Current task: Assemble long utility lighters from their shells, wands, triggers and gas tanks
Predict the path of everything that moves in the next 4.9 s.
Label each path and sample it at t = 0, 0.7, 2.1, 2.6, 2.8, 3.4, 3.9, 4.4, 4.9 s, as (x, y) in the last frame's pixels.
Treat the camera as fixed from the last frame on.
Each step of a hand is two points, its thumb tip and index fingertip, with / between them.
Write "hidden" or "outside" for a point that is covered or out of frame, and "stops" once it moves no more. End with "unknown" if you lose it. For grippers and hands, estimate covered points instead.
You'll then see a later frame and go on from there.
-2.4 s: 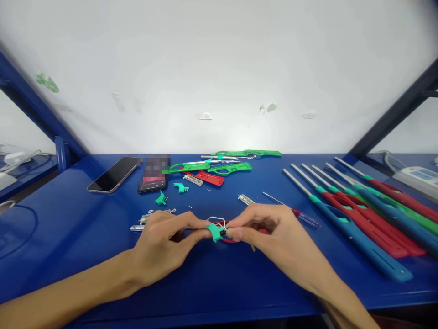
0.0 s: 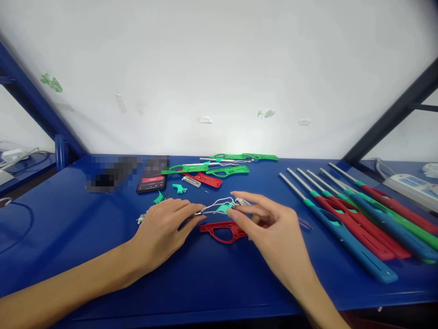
mint green trigger: (224, 208) (234, 223) (234, 227) (235, 227) (235, 229) (234, 229) (231, 235) stops
metal wand with white wires: (186, 217) (187, 224) (185, 229) (188, 229) (188, 230) (187, 228) (184, 237) stops
left hand: (202, 214)/(203, 209) (204, 222)/(212, 215) (200, 227)/(209, 231) (201, 228)/(210, 233) (200, 226)/(210, 231) (201, 225)/(208, 230) (210, 234)/(218, 232) stops
right hand: (230, 211)/(230, 197) (238, 223)/(239, 209) (240, 228)/(240, 214) (240, 227)/(241, 214) (240, 228)/(240, 214) (240, 228)/(239, 215) (237, 234)/(235, 222) stops

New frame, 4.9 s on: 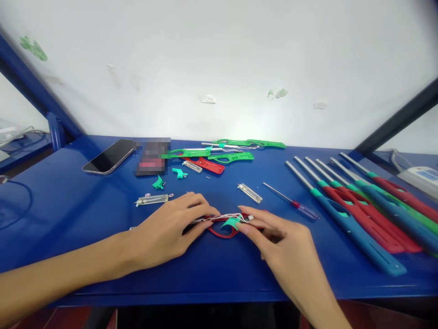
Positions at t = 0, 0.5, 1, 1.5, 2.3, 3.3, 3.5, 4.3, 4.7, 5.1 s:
red lighter shell half: (226, 226) (226, 226) (226, 226) (235, 224) (233, 223) (239, 219) (241, 220) (237, 226) stops
mint green trigger: (232, 222) (230, 224) (231, 220) (229, 217) (227, 220) (230, 223) (230, 224) (223, 228) stops
left hand: (209, 220)/(220, 218) (208, 220)/(220, 219) (208, 220)/(222, 212) (208, 219)/(222, 213) (208, 220)/(222, 213) (205, 221)/(231, 220) (205, 223)/(231, 221) (209, 220)/(215, 224) (206, 217)/(213, 225) (206, 215)/(211, 225)
right hand: (239, 221)/(237, 208) (241, 221)/(235, 211) (241, 218)/(237, 215) (239, 215)/(236, 211) (238, 218)/(234, 218) (242, 220)/(239, 221) (240, 221)/(238, 223) (237, 229)/(235, 233) (235, 231)/(234, 235) (234, 231)/(233, 234)

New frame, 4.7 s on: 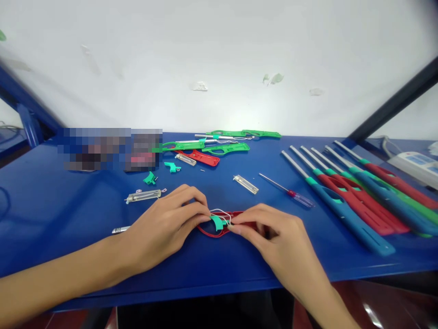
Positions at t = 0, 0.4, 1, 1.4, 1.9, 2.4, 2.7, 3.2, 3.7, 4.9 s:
left hand: (202, 212)/(209, 220) (202, 210)/(208, 220) (205, 211)/(208, 220) (199, 215)/(210, 221) (212, 228)/(212, 226) (215, 232)/(210, 228) (215, 228)/(212, 227) (216, 233)/(217, 226) (219, 235)/(217, 228) (218, 232)/(222, 230)

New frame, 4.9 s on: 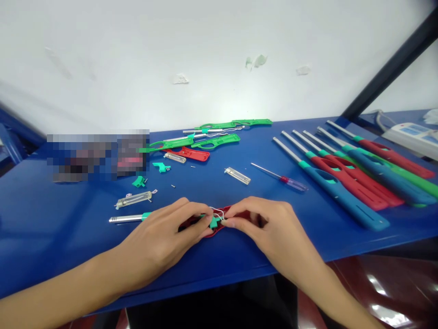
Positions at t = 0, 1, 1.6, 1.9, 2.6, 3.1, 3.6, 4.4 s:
metal wand with white wires: (159, 216) (158, 215) (154, 222) (153, 228) (155, 224) (159, 222) stops
left hand: (209, 226)/(213, 223) (208, 227)/(215, 225) (203, 228)/(217, 226) (205, 229)/(219, 223) (207, 227)/(217, 224) (190, 220)/(217, 227) (186, 222)/(214, 233) (195, 242)/(213, 232)

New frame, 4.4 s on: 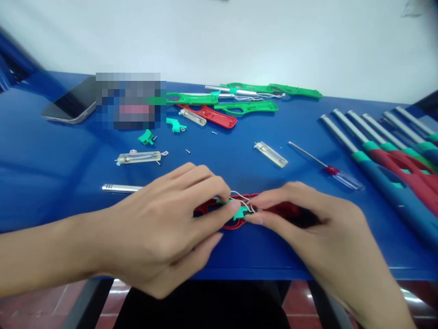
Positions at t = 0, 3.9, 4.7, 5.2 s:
metal wand with white wires: (171, 193) (165, 190) (163, 187) (177, 189)
right hand: (248, 210)/(252, 210) (255, 207)/(261, 224) (269, 228)/(240, 214) (268, 226)/(237, 215)

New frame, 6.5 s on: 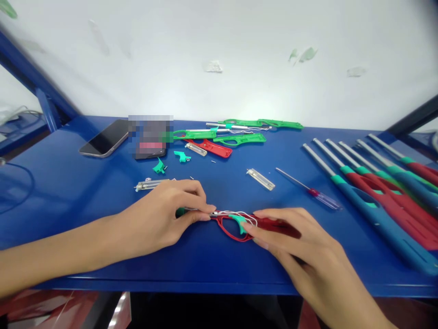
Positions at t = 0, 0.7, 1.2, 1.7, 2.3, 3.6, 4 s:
mint green trigger: (239, 222) (239, 220) (240, 226) (242, 229) (243, 233) stops
metal wand with white wires: (188, 211) (190, 208) (185, 213) (186, 213) (187, 218) (190, 219) (191, 220)
left hand: (207, 209)/(218, 216) (209, 214)/(214, 214) (214, 215)/(228, 214) (209, 214)/(229, 221) (213, 220)/(235, 224) (205, 224)/(228, 230) (198, 222)/(226, 231)
right hand: (266, 236)/(242, 229) (264, 237)/(241, 227) (260, 241)/(240, 223) (255, 244)/(242, 222) (253, 248)/(241, 220) (256, 245)/(237, 229) (255, 246)/(238, 230)

